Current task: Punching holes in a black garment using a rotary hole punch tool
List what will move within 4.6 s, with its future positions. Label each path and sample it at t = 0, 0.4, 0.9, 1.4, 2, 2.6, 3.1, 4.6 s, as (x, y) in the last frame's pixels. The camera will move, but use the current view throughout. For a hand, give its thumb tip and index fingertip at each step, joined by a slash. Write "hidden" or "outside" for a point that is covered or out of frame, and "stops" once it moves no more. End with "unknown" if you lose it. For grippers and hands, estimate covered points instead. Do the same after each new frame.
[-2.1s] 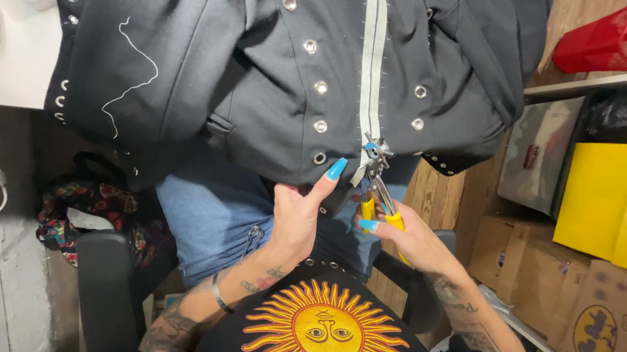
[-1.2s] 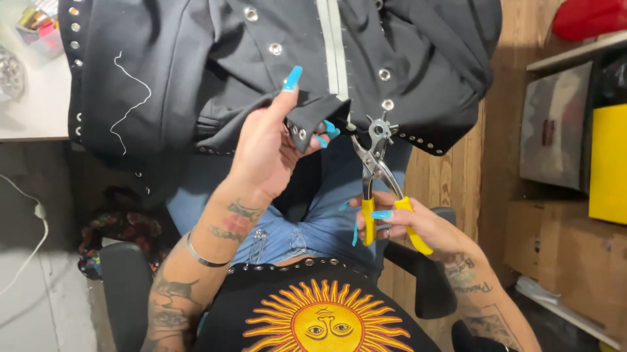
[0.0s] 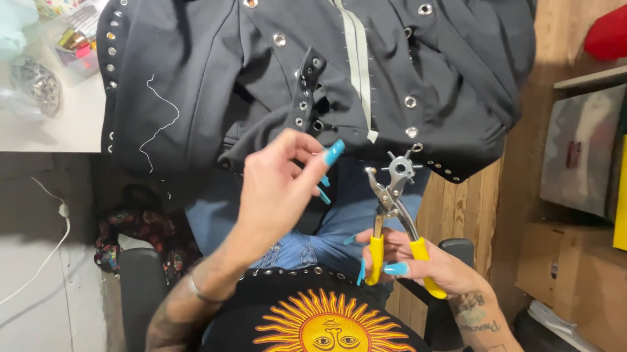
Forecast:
rotary hole punch with yellow handles: (388, 203) (392, 189) (393, 209) (378, 211) (366, 200) (373, 192) (373, 188) (352, 192)
black jacket with metal eyelets: (310, 74) (310, 74) (310, 74) (322, 81) (321, 87) (306, 95) (310, 86) (285, 95)
left hand: (326, 158)/(320, 158) (339, 173)/(321, 158) (338, 134)/(333, 123) (321, 130)/(348, 120) (354, 174)/(342, 190) (340, 216)/(343, 209) (323, 145)/(344, 128) (331, 194)/(316, 179)
right hand: (396, 269)/(358, 239) (396, 255)/(360, 228) (404, 283)/(359, 250) (392, 282)/(355, 254) (376, 267)/(345, 247) (374, 251)/(348, 229) (391, 247)/(352, 229) (392, 247)/(344, 248)

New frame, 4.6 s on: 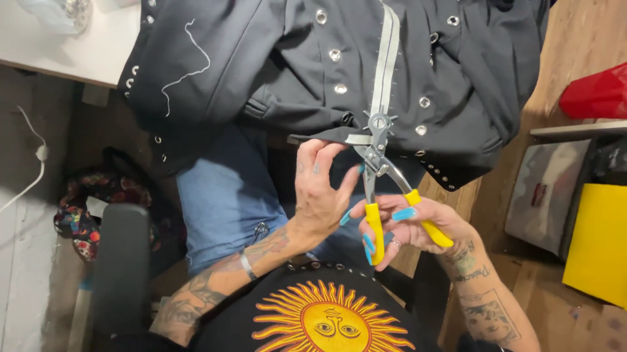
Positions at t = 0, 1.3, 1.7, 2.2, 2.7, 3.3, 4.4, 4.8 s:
rotary hole punch with yellow handles: (375, 162) (388, 194) (388, 205) (385, 204) (392, 201) (399, 197) (361, 194) (353, 177)
black jacket with metal eyelets: (331, 59) (331, 67) (334, 66) (336, 64) (338, 62) (342, 59) (376, 55) (362, 50)
left hand: (354, 162)/(343, 144) (363, 192)/(363, 161) (358, 189)/(362, 182) (363, 193)/(379, 186) (363, 202)/(379, 183) (358, 185)/(358, 161) (387, 113)/(384, 115) (376, 110)/(380, 105)
right hand: (408, 215)/(356, 217) (395, 255)/(367, 240) (386, 269)/(362, 249) (385, 270)/(361, 264) (382, 254)/(371, 244) (390, 251)/(373, 235) (350, 252)/(325, 231) (334, 222)/(335, 187)

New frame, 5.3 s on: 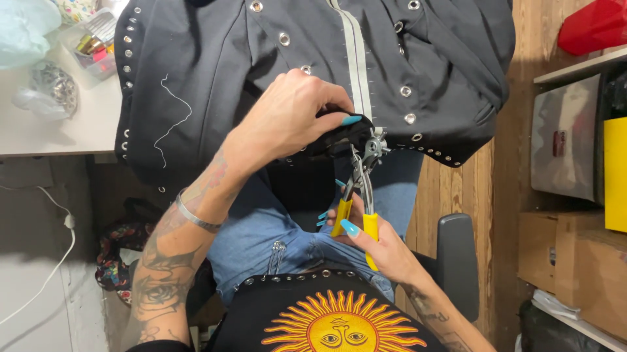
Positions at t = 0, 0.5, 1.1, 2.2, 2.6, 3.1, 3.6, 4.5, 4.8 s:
rotary hole punch with yellow handles: (361, 178) (366, 176) (377, 186) (390, 202) (384, 182) (377, 186) (382, 185) (380, 181) (377, 179)
black jacket with metal eyelets: (312, 63) (310, 64) (311, 74) (325, 83) (316, 88) (303, 79) (305, 81) (303, 86) (302, 86)
left hand: (349, 115)/(348, 117) (348, 132)/(350, 127) (356, 162)/(345, 169) (373, 217)/(378, 201) (367, 214)/(368, 203) (324, 183)/(334, 163) (294, 174)/(302, 164) (351, 169)/(339, 163) (347, 159)/(335, 152)
right hand: (349, 227)/(340, 197) (354, 225)/(341, 200) (380, 243)/(366, 209) (397, 253)/(383, 237) (396, 239)/(386, 234) (388, 243)/(366, 223) (396, 240)/(376, 227) (385, 234)/(371, 214) (384, 230)/(371, 211)

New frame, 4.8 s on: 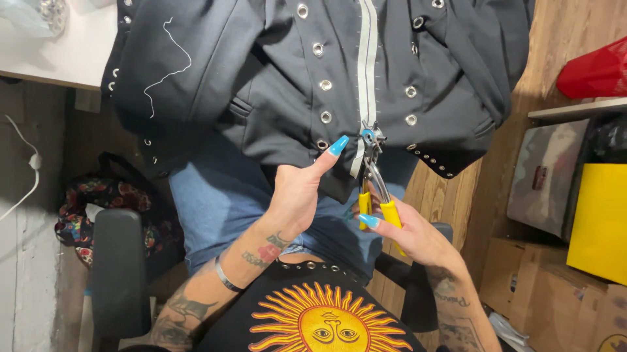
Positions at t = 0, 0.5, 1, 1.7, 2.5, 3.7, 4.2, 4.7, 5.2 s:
black jacket with metal eyelets: (316, 57) (312, 54) (308, 55) (305, 47) (308, 49) (313, 57) (313, 57) (311, 60) (307, 60)
left hand: (349, 141)/(336, 133) (341, 135)/(328, 128) (337, 150)/(324, 142) (331, 118)/(323, 106) (332, 136)/(320, 130) (333, 154)/(327, 145) (331, 157)/(325, 151) (340, 147)/(333, 145) (327, 150)/(322, 148)
right hand: (370, 221)/(359, 202) (363, 220)/(358, 188) (352, 223)/(349, 190) (356, 206)/(356, 188) (351, 199)/(351, 182) (351, 205)/(344, 194) (347, 198)/(352, 206) (346, 204)/(356, 212) (347, 207)/(351, 210)

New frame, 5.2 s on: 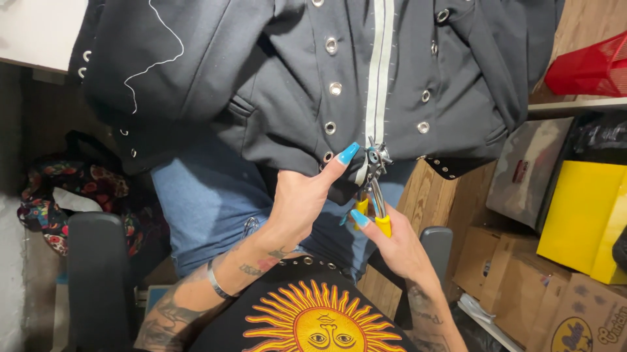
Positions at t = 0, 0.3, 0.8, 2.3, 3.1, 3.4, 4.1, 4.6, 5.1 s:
left hand: (342, 159)/(335, 155) (348, 156)/(338, 151) (346, 145)/(340, 142) (343, 156)/(333, 148) (348, 150)/(338, 142) (346, 147)/(337, 139) (352, 150)/(312, 173) (351, 151)/(341, 151) (358, 152)/(341, 152)
right hand: (358, 218)/(360, 219) (360, 218)/(360, 203) (355, 212)/(348, 204) (358, 217)/(357, 219) (344, 215)/(356, 225) (343, 210)/(359, 225) (362, 230)/(350, 212) (360, 229)/(366, 225) (372, 223)/(368, 222)

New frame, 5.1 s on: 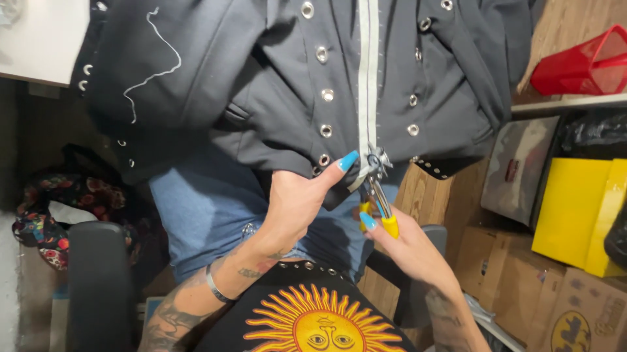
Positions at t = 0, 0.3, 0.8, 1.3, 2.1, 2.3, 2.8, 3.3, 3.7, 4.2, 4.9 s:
rotary hole punch with yellow handles: (374, 188) (372, 180) (368, 178) (367, 176) (366, 170) (365, 170) (365, 170) (366, 170) (366, 170) (364, 168) (361, 171)
left hand: (349, 155)/(334, 156) (352, 161)/(331, 146) (350, 145)/(333, 140) (346, 140)/(327, 135) (339, 152)/(336, 157) (336, 153)/(329, 150) (335, 154)/(330, 147) (334, 158)/(329, 153) (331, 161)/(324, 151) (329, 152)/(323, 141) (338, 153)/(326, 141)
right hand: (366, 224)/(363, 224) (364, 215)/(361, 215) (354, 215)/(354, 221) (357, 213)/(356, 195) (349, 205)/(346, 202) (351, 204)/(345, 202) (354, 207)/(348, 206) (357, 209)/(351, 209) (359, 213)/(351, 212) (349, 203)/(345, 219) (334, 217)/(337, 212)

